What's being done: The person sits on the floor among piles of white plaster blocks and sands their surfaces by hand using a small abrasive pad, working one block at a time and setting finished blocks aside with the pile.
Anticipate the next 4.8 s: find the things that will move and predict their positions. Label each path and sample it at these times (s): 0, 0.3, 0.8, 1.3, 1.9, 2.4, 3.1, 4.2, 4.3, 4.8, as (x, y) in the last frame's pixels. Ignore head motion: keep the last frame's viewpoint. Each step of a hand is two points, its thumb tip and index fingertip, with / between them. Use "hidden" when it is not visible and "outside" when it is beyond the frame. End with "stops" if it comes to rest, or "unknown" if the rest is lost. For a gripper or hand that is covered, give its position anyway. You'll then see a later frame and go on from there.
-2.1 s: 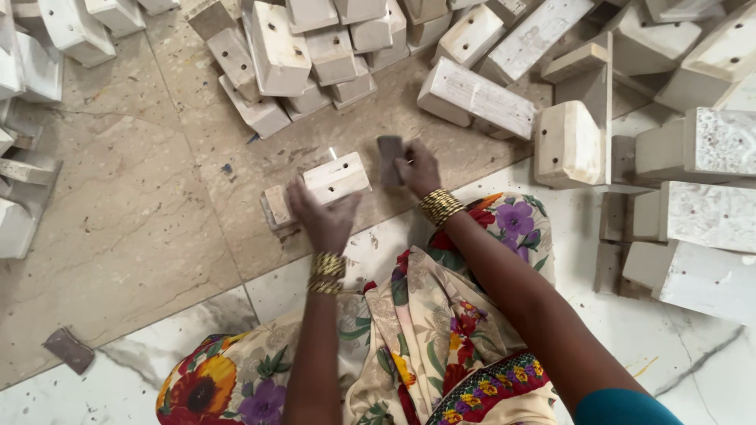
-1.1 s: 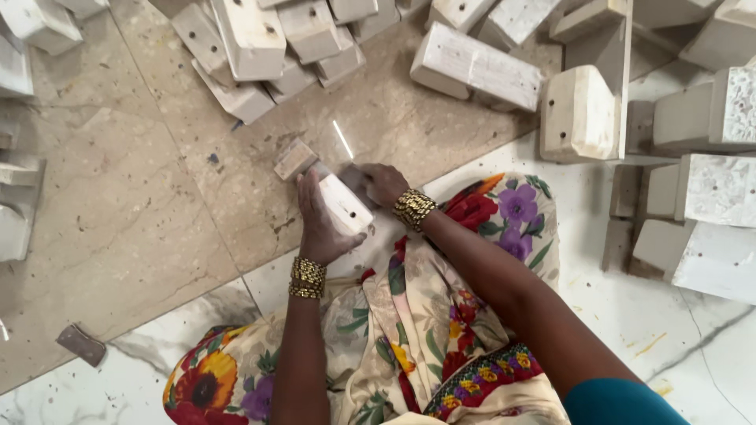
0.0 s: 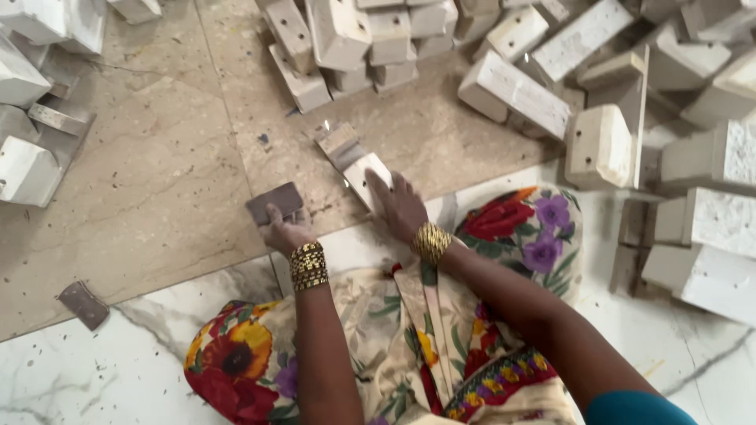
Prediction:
dark abrasive pad: (274, 203) (248, 213) (301, 191) (356, 196) (341, 206) (377, 206) (382, 200) (407, 216) (422, 187) (378, 165)
white block with two holes: (357, 168) (280, 162) (289, 89) stops
white block with two holes: (516, 97) (516, 97) (516, 97) (511, 100) (381, 170) (380, 153) (393, 151) (384, 167) (380, 172) (391, 187)
left hand: (269, 201)/(266, 198) (248, 214)/(247, 218) (293, 190)/(287, 189) (349, 185)/(342, 181) (325, 195)/(326, 179) (380, 201)/(373, 180) (376, 192)/(375, 189) (398, 197)/(358, 164) (389, 205)/(356, 169) (399, 218)/(369, 180)
right hand: (367, 213)/(368, 170) (314, 206)/(301, 174) (333, 156)/(344, 120) (485, 119)/(509, 64) (383, 192)/(389, 164) (394, 203)/(384, 164) (401, 197)/(403, 189) (417, 213)/(415, 215) (428, 195)/(428, 194) (379, 172)/(370, 165)

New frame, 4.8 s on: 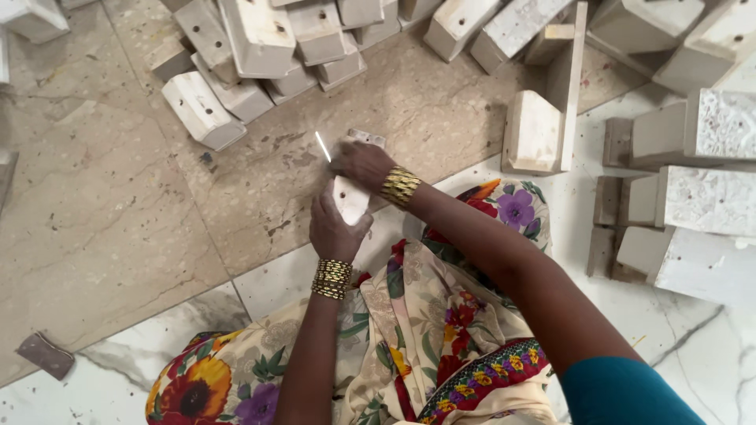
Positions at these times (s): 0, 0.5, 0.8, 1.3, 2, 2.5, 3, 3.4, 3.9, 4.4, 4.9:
dark abrasive pad: (340, 162) (370, 124) (378, 151) (391, 154) (393, 129) (551, 95) (493, 68) (525, 98) (525, 93) (462, 90) (421, 112)
white block with two holes: (353, 187) (350, 185) (351, 188) (232, 186) (177, 80) stops
white block with long patterned back: (517, 29) (517, 29) (517, 29) (517, 29) (517, 29) (517, 29) (517, 29) outside (475, 70) (359, 187) (346, 162)
cream block with long backplate: (542, 109) (542, 109) (542, 109) (542, 109) (542, 109) (542, 109) (554, 96) (563, 96) stops
left hand: (368, 216)/(330, 181) (357, 217)/(322, 180) (355, 218)/(322, 184) (243, 191)/(219, 211) (202, 95)/(141, 108) (467, 145)/(444, 129) (494, 162)/(493, 137) (502, 57)/(494, 23) (441, 125)/(429, 87) (321, 183)/(310, 186) (333, 178)/(305, 159)
right hand: (342, 169)/(332, 163) (380, 136)/(370, 121) (379, 158)/(371, 154) (402, 148)/(398, 140) (426, 129)/(420, 119) (556, 86)/(551, 81) (504, 75)/(506, 68) (530, 107)/(527, 101) (531, 98)/(528, 93) (468, 91)/(471, 83) (424, 111)/(426, 105)

